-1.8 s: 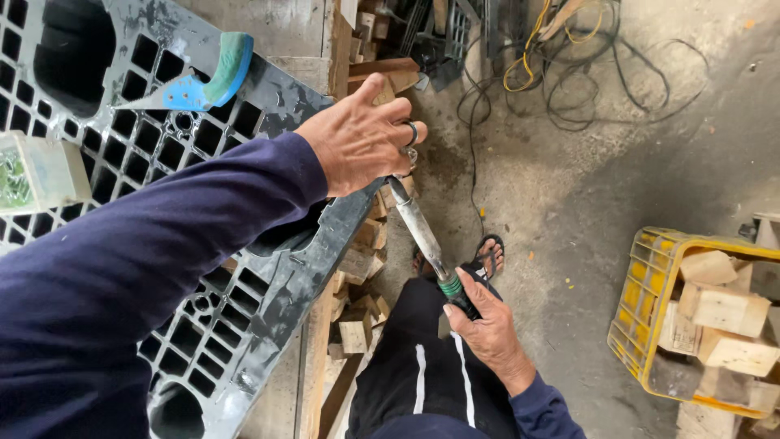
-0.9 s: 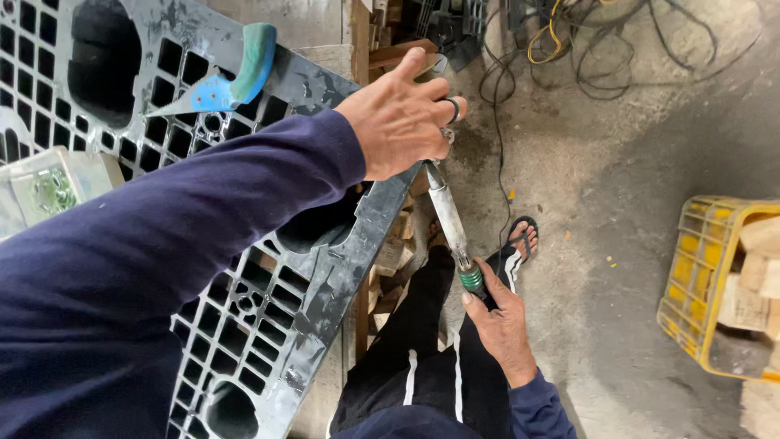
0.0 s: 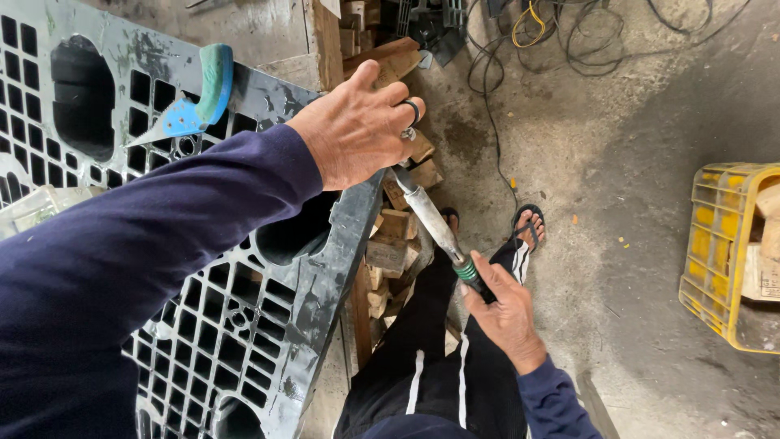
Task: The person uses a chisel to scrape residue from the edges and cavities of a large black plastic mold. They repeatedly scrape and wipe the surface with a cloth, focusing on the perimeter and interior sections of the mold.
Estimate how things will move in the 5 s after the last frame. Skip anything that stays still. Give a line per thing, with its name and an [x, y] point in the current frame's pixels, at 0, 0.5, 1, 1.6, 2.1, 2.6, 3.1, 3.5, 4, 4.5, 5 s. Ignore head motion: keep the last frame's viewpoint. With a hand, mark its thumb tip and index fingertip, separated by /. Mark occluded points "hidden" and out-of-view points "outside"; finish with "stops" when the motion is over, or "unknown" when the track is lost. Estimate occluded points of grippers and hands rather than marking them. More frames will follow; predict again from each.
green-handled heated chisel tool: [447, 241] [463, 223] [459, 225] [457, 230] [458, 259] [443, 256] [431, 261] [425, 266] [422, 267] [434, 270] [425, 274]
small crumpled whitish cloth: [407, 135] [408, 137] [406, 138] [407, 139] [403, 132] [400, 125] [396, 123] [360, 109] [374, 121] stops
left hand: [376, 154]/[389, 150] [377, 159]/[384, 153] [373, 159]/[382, 155] [386, 160]/[385, 149] [380, 148]/[381, 151] [391, 151]/[386, 146] [400, 151]/[390, 147] [364, 122]/[361, 121] [382, 154]/[367, 106] [389, 161]/[372, 104] [395, 158]/[371, 105]
right hand: [467, 289]/[476, 253] [483, 258]/[487, 220] [480, 258]/[480, 220] [477, 266]/[481, 225] [469, 306]/[476, 269] [455, 306]/[454, 268] [441, 317]/[442, 275] [431, 321]/[437, 276] [423, 324]/[433, 277] [445, 324]/[444, 282] [429, 340]/[436, 291]

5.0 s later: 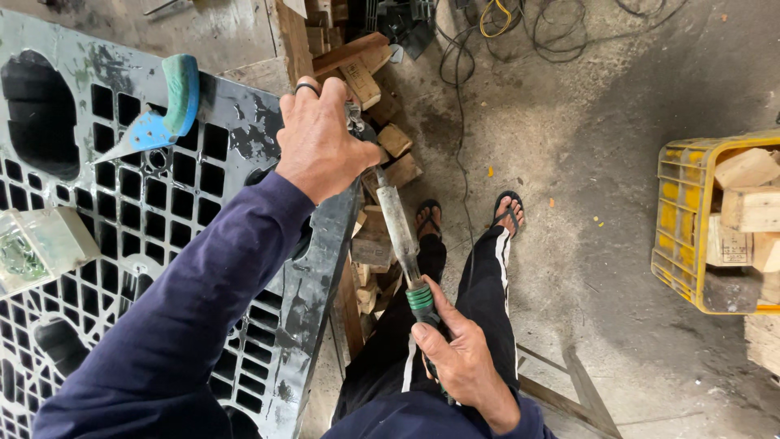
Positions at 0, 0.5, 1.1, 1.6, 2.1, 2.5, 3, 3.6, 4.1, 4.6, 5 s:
green-handled heated chisel tool: [409, 267] [406, 267] [402, 265] [421, 262] [476, 264] [481, 255] [477, 252] [474, 247] [413, 256] stops
small crumpled whitish cloth: [353, 119] [361, 119] [383, 128] hidden hidden hidden hidden [343, 104] [325, 58] [323, 54] [343, 67]
left hand: [372, 157]/[343, 105] [369, 158]/[351, 102] [367, 143]/[382, 147] [363, 146]/[374, 154] [359, 172]/[361, 163] [364, 174]/[360, 164] [370, 179]/[365, 169] [331, 111]/[331, 109] [317, 55]/[309, 49] [313, 54]/[305, 43] [334, 70]/[328, 59]
right hand: [417, 331]/[421, 283] [409, 329]/[421, 278] [404, 330]/[420, 277] [422, 333]/[436, 281] [463, 324]/[475, 291] [467, 311]/[478, 282] [479, 301]/[467, 276] [484, 289]/[468, 267] [432, 290]/[413, 273] [428, 288]/[416, 266] [424, 293]/[412, 268]

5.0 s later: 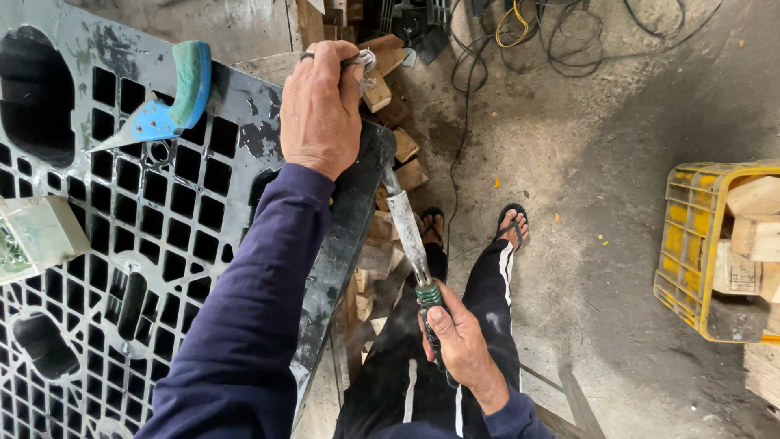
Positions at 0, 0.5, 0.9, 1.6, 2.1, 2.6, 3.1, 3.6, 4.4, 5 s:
right hand: [434, 309]/[421, 281] [427, 313]/[417, 282] [422, 315]/[409, 284] [435, 309]/[408, 285] [448, 298]/[405, 288] [437, 307]/[403, 286] [428, 307]/[410, 278] stops

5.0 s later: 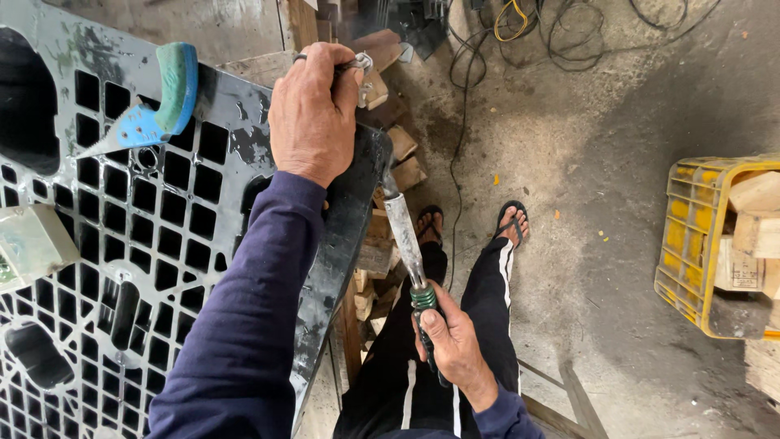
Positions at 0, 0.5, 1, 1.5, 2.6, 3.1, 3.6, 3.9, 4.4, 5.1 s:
green-handled heated chisel tool: [416, 273] [413, 267] [416, 263] [410, 276] [417, 281] [409, 285] [403, 286] [402, 288] [402, 291] [404, 282]
right hand: [426, 312]/[413, 283] [425, 307]/[411, 275] [431, 305]/[409, 278] [429, 314]/[400, 290] [440, 321]/[409, 300] [437, 322]/[397, 303] [425, 328]/[388, 306] [424, 330]/[389, 306] [423, 333]/[388, 306] [419, 324]/[397, 296]

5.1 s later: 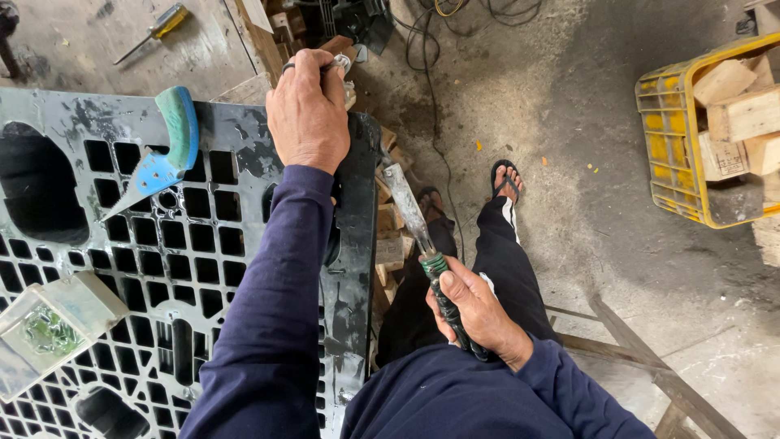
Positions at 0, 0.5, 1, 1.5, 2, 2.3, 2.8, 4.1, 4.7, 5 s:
green-handled heated chisel tool: [424, 244] [425, 243] [425, 239] [429, 247] [431, 230] [430, 228] [429, 243] [443, 225] [453, 218] [452, 223]
right hand: [449, 273]/[422, 260] [452, 271]/[421, 262] [454, 265]/[421, 260] [452, 278]/[429, 261] [455, 257]/[429, 244] [455, 252]/[428, 245] [456, 268]/[426, 261] [469, 255]/[449, 240] [480, 244]/[457, 238] [486, 238]/[452, 243]

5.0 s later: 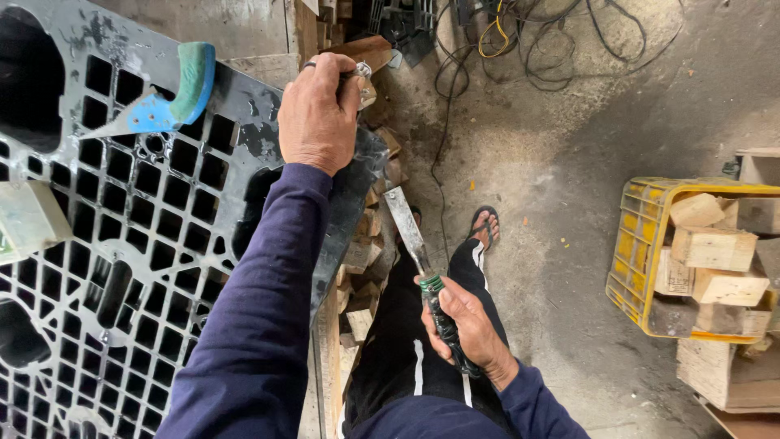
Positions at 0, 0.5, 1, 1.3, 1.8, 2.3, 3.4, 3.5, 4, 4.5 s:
green-handled heated chisel tool: [422, 261] [419, 260] [402, 271] [400, 276] [403, 265] [405, 265] [404, 258] [406, 263] [408, 260] [396, 278]
right hand: [447, 287]/[416, 278] [438, 289]/[414, 276] [426, 299]/[389, 286] [415, 310]/[393, 291] [416, 299]/[394, 281] [419, 298]/[399, 281] [420, 290]/[397, 275] [425, 292]/[396, 278] [422, 288]/[399, 270] [416, 310]/[387, 292]

